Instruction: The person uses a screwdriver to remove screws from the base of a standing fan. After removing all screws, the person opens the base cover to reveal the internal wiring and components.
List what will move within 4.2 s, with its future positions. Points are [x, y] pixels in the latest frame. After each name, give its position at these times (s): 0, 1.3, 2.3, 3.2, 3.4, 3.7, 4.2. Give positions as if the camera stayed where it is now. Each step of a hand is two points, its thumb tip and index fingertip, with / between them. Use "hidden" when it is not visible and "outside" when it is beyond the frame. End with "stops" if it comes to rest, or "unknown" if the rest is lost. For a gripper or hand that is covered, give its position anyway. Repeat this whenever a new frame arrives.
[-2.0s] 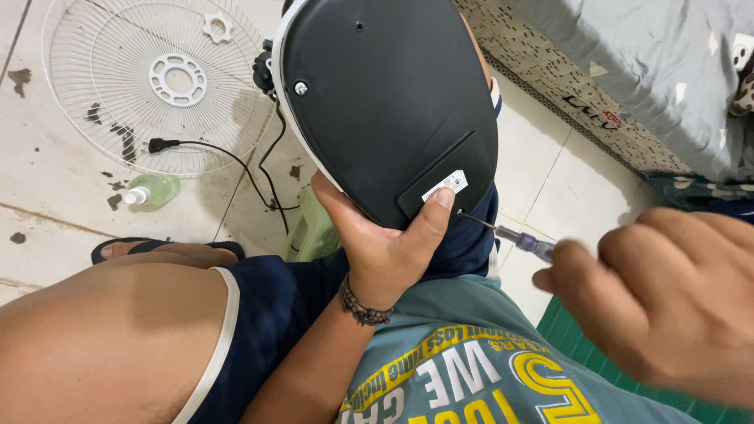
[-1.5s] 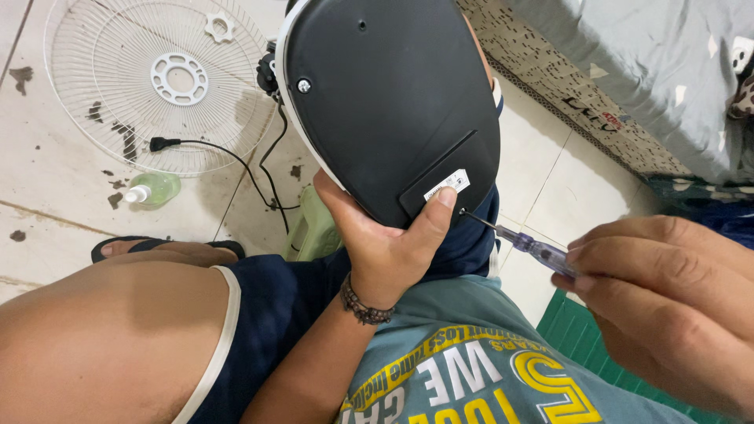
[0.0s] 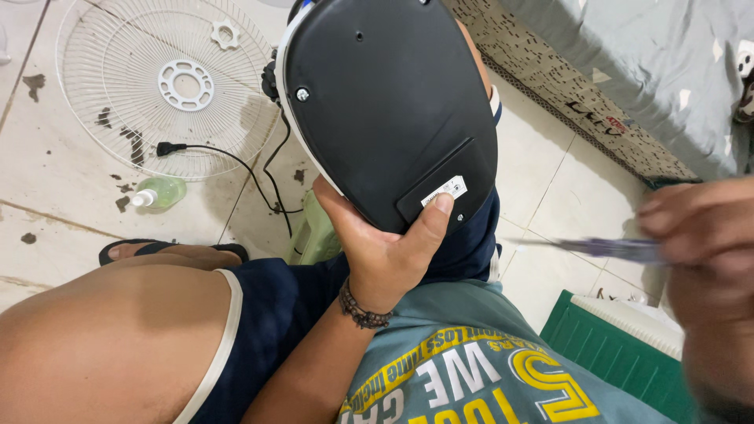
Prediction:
clear-handled screwdriver: [603, 247] [537, 119] hidden hidden hidden outside hidden
black oval fan base cover: [391, 112] [391, 133] outside outside outside outside outside
white fan base housing with wiring: [289, 118] [290, 168] [60, 106] [115, 173] [124, 184] [117, 173] [99, 180]
left hand: [440, 202]/[360, 158] [431, 234]/[354, 168] [148, 116]/[92, 3] outside outside outside outside
right hand: [684, 261]/[682, 252] [484, 129]/[469, 82] outside outside outside outside [282, 159]/[254, 105]

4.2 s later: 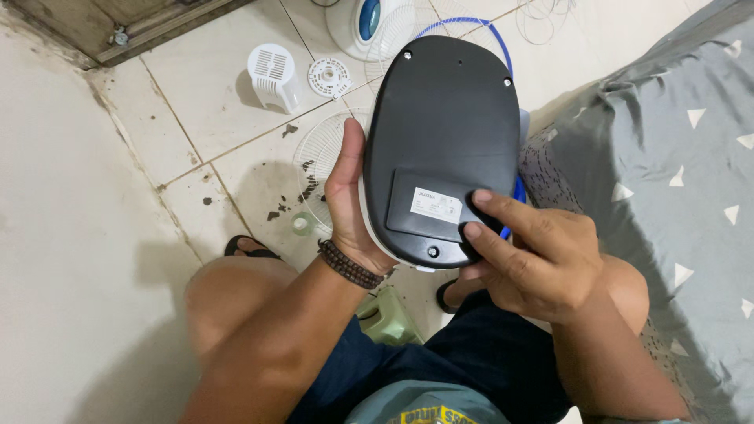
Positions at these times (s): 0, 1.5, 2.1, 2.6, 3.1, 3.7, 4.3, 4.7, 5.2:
clear-handled screwdriver: hidden [568, 232] [558, 246] [569, 246] [629, 251] [625, 240] [608, 252] [604, 253] [597, 252]
black oval fan base cover: [442, 153] [458, 159] [469, 167] [499, 163] [650, 113] [610, 150] [590, 165] [587, 168] [580, 166]
white fan base housing with wiring: [365, 214] [373, 217] [383, 207] [406, 188] [444, 194] [436, 205] [433, 235] [436, 245] [429, 256]
left hand: [348, 124]/[422, 119] [365, 149]/[421, 140] [380, 160]/[433, 153] [379, 153]/[443, 150] [371, 166]/[445, 153] [354, 173]/[439, 151] [345, 193]/[428, 191] [352, 201]/[420, 201] [348, 214]/[420, 213]
right hand: [455, 256]/[469, 227] [555, 221]/[569, 191] [557, 194]/[528, 159] [569, 192]/[545, 159] [713, 157]/[673, 132] [658, 178]/[642, 158] [626, 185]/[622, 170] [624, 193]/[618, 184] [614, 191]/[605, 180]

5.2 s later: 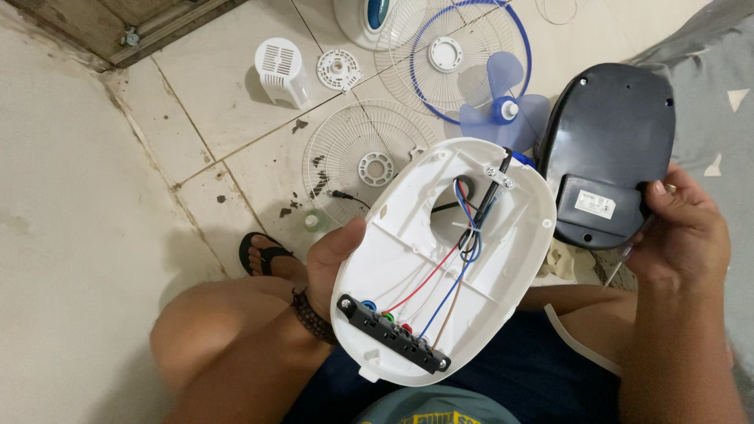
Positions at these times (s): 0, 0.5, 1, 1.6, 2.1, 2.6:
clear-handled screwdriver: [628, 249] [618, 251] [619, 238] [611, 243] stops
black oval fan base cover: [609, 155] [593, 156] [586, 154] stops
white fan base housing with wiring: [443, 261] [423, 256] [417, 247] [439, 267] stops
left hand: [356, 220]/[433, 215] [334, 219]/[407, 209] [327, 217]/[398, 206] [358, 228]/[418, 227] [356, 228]/[420, 229] [358, 229]/[425, 227]
right hand: [648, 183]/[638, 170] [636, 183]/[639, 162] [629, 178]/[632, 158] [630, 173]/[627, 163] [626, 177]/[626, 161] [629, 178]/[624, 157]

